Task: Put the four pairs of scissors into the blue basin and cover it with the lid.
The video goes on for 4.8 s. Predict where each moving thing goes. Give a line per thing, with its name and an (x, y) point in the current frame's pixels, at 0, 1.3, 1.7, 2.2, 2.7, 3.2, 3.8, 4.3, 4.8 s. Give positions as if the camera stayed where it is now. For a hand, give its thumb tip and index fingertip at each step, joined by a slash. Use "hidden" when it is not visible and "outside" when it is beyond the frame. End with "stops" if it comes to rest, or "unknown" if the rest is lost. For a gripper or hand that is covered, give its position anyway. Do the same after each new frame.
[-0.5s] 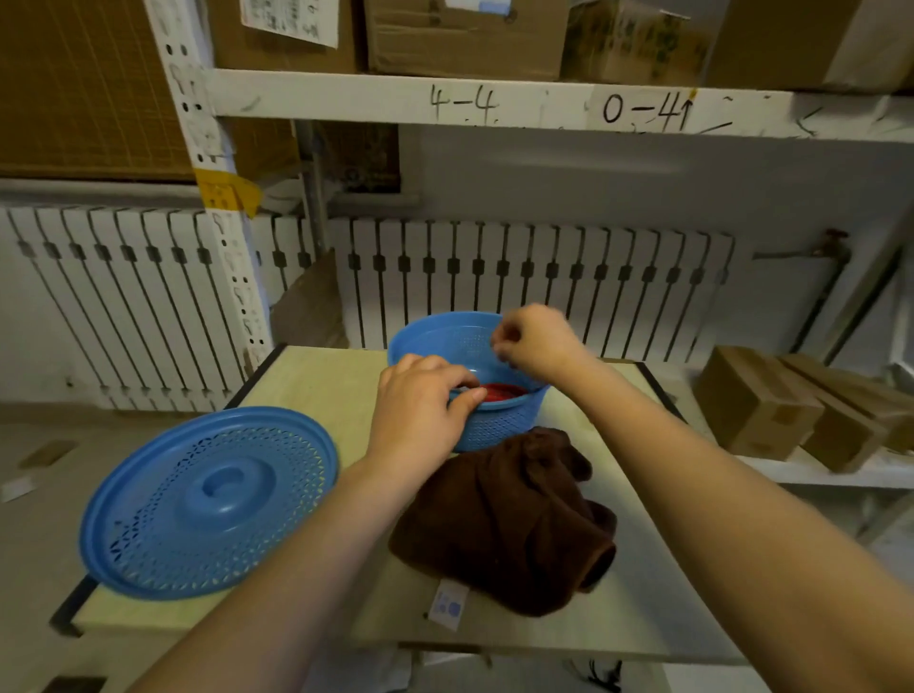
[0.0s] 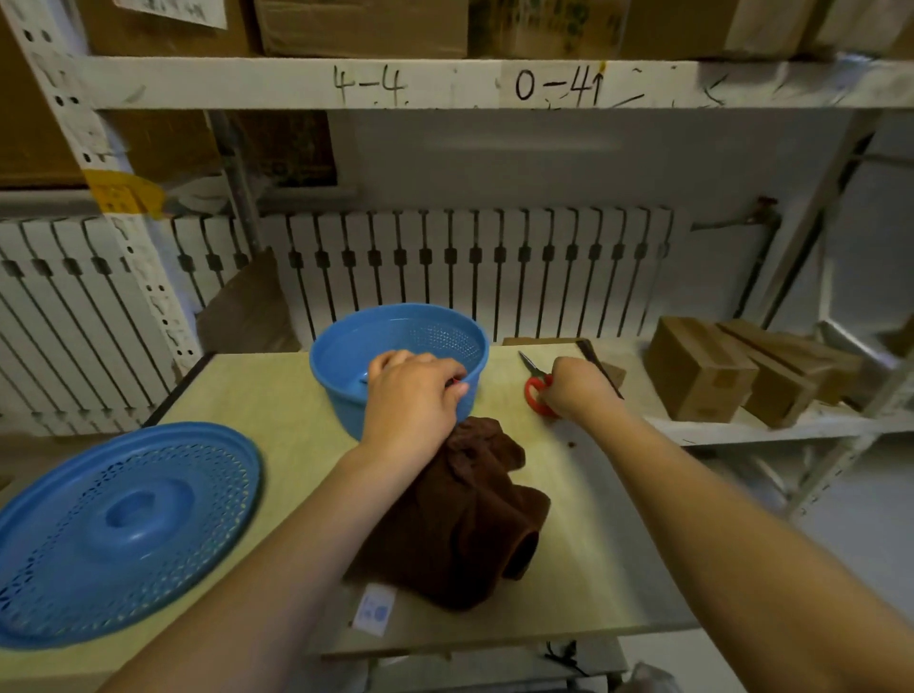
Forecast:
red-handled scissors: (537, 387) (355, 392) (345, 397) (345, 397) (345, 397) hidden hidden hidden hidden
round blue perforated lid: (120, 524) (120, 524) (120, 524) (175, 505) (135, 482) (193, 340) (317, 331) (334, 345) (338, 352)
blue plastic basin: (397, 357) (397, 357) (397, 357) (397, 357) (397, 357) (397, 357) (397, 357) (397, 357) (338, 421)
left hand: (467, 367)/(466, 358) (309, 412)/(317, 404) (275, 409)/(281, 388) (91, 476)/(103, 454) outside (67, 413)/(46, 391) (227, 364)/(227, 356) (245, 356)/(246, 362) (267, 359)/(253, 359)
right hand: (542, 393)/(554, 386) (364, 391)/(380, 380) (340, 360)/(323, 358) (241, 511)/(198, 519) (212, 511)/(205, 502) (246, 353)/(235, 361) (362, 324)/(386, 320) (383, 333)/(411, 346) (392, 343)/(412, 324)

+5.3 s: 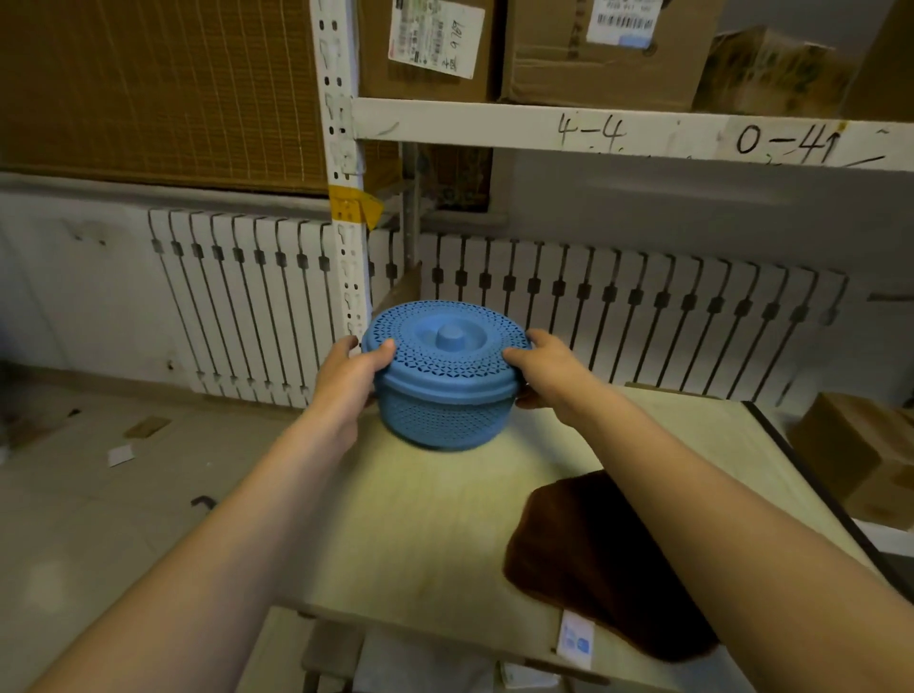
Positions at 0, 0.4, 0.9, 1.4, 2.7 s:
round blue perforated lid: (448, 344) (422, 343) stops
blue plastic basin: (447, 410) (421, 405) stops
brown cloth with white tag: (600, 560) (600, 560) (600, 560) (636, 537) (718, 427)
left hand: (395, 341)/(366, 332) (365, 338)/(326, 326) (565, 449)/(557, 425) (639, 540)/(615, 462) (665, 438)/(689, 424)
right hand: (506, 346)/(512, 336) (470, 345)/(483, 334) (612, 451)/(655, 450) (670, 469)/(650, 427) (767, 463)/(776, 456)

